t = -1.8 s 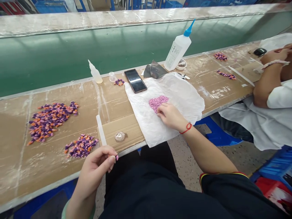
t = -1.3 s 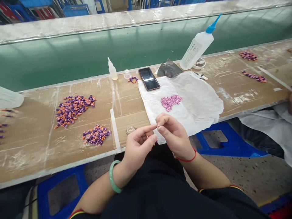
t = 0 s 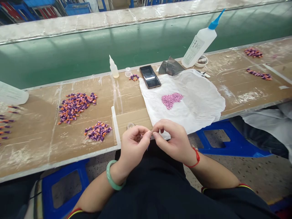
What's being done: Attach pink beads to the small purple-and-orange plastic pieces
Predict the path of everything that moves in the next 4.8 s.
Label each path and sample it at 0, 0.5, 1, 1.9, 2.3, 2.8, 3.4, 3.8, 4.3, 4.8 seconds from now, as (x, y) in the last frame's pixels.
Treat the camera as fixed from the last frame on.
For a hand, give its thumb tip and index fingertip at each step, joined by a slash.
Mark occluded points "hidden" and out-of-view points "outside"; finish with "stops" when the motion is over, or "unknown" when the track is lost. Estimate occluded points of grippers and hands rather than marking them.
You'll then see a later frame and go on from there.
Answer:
purple-and-orange plastic piece: hidden (150, 140) (149, 141) (131, 141) (125, 141) (123, 140) (116, 144) (118, 145) (120, 145) (122, 140)
tiny pink bead: (152, 133) (152, 133) (149, 133) (142, 133) (138, 135) (131, 138) (123, 141) (124, 144) (123, 144) hidden
left hand: (151, 132)/(150, 138) (154, 133)/(148, 139) (155, 133)/(146, 140) (131, 137)/(130, 139) (127, 143)/(125, 142) (125, 141)/(123, 141) (118, 148)/(115, 144) (121, 148)/(117, 146) (121, 148)/(119, 147) (121, 141)/(120, 142)
right hand: (155, 133)/(155, 138) (154, 133)/(157, 138) (154, 138)/(151, 145) (145, 131)/(148, 137) (137, 126)/(139, 128) (133, 127)/(137, 129) (123, 142)/(127, 144) (124, 144)/(127, 148) (128, 144)/(127, 150) (127, 138)/(127, 144)

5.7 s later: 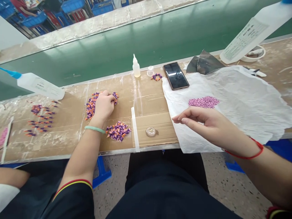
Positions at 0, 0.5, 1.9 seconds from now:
left hand: (113, 101)/(116, 103) (127, 113)/(124, 110) (173, 146)/(167, 151)
right hand: (181, 121)/(178, 123) (202, 111)/(199, 115) (215, 120)/(215, 123)

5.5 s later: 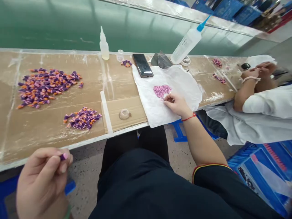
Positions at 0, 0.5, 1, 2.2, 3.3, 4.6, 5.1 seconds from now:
purple-and-orange plastic piece: (63, 157) (131, 134) hidden hidden (114, 132) (110, 133) (109, 133)
tiny pink bead: (163, 100) (164, 104) (166, 121) (154, 120) hidden (116, 132) (113, 132)
left hand: (65, 152)/(60, 156) (130, 133)/(129, 138) (161, 122)/(162, 126) (150, 123)/(150, 129) (116, 132)/(113, 136) (110, 139)/(108, 135) (109, 137)/(106, 136)
right hand: (165, 102)/(165, 102) (165, 105)/(167, 107) (168, 117)/(170, 124) (158, 124)/(161, 128) (131, 112)/(133, 115) (116, 132)/(122, 141) (114, 132)/(122, 141)

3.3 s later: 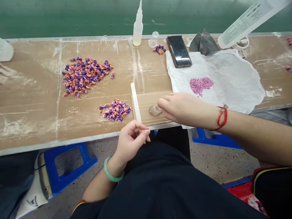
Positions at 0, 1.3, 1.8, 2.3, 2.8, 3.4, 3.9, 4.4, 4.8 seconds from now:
purple-and-orange plastic piece: (148, 129) (160, 136) (157, 135) (158, 131) hidden hidden hidden hidden hidden
purple-and-orange plastic piece: (112, 75) (112, 75) (112, 75) (112, 75) (112, 75) (114, 72) (120, 69) (150, 109) (176, 118)
left hand: (153, 130)/(146, 133) (159, 142)/(158, 138) (158, 140)/(153, 138) (160, 135)/(154, 134) (121, 102)/(118, 103) (113, 75)/(113, 74) (123, 76)/(120, 72) (153, 104)/(145, 110) (177, 114)/(171, 122)
right hand: (163, 109)/(166, 111) (163, 135)/(171, 146) (161, 134)/(169, 145) (163, 129)/(164, 140) (192, 101)/(186, 104) (221, 89)/(216, 91) (203, 96)/(202, 98) (199, 96)/(196, 98) (201, 95)/(199, 98)

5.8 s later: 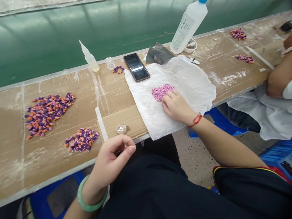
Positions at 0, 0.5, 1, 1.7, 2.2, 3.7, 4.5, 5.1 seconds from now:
purple-and-orange plastic piece: hidden hidden hidden (148, 148) hidden (109, 151) (105, 158) (107, 162)
tiny pink bead: hidden hidden (159, 111) (149, 137) (151, 152) hidden (109, 154) (110, 159)
left hand: (133, 144)/(132, 153) (134, 145)/(132, 153) (142, 141)/(138, 149) (154, 139)/(146, 147) (147, 154)/(146, 165) (109, 151)/(108, 157) (106, 161)/(104, 160) (108, 166)/(105, 163)
right hand: (163, 103)/(162, 106) (163, 104)/(162, 106) (161, 109)/(159, 115) (154, 140)/(149, 146) (156, 149)/(161, 158) (122, 129)/(128, 132) (107, 160)/(115, 158) (113, 162)/(116, 166)

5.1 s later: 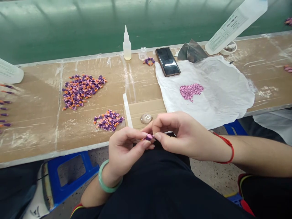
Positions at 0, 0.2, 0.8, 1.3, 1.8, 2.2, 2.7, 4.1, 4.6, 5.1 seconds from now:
purple-and-orange plastic piece: (149, 137) (150, 137) (152, 137) (155, 134) (125, 122) hidden hidden hidden hidden hidden
tiny pink bead: hidden hidden hidden hidden hidden hidden hidden (168, 129) (169, 119) (173, 117)
left hand: (151, 141)/(147, 139) (152, 142)/(147, 139) (154, 141)/(149, 140) (157, 138)/(153, 135) (123, 123)/(125, 125) (115, 117)/(113, 116) (133, 127)/(137, 128) (165, 130)/(164, 137) (125, 101)/(127, 104) (98, 84)/(101, 82)
right hand: (154, 139)/(160, 142) (154, 139)/(159, 143) (156, 138)/(164, 146) (164, 132)/(164, 139) (200, 104)/(198, 105) (190, 103)/(189, 105) (189, 103)/(187, 107) (173, 129)/(176, 134) (172, 119)/(176, 126) (177, 116)/(180, 123)

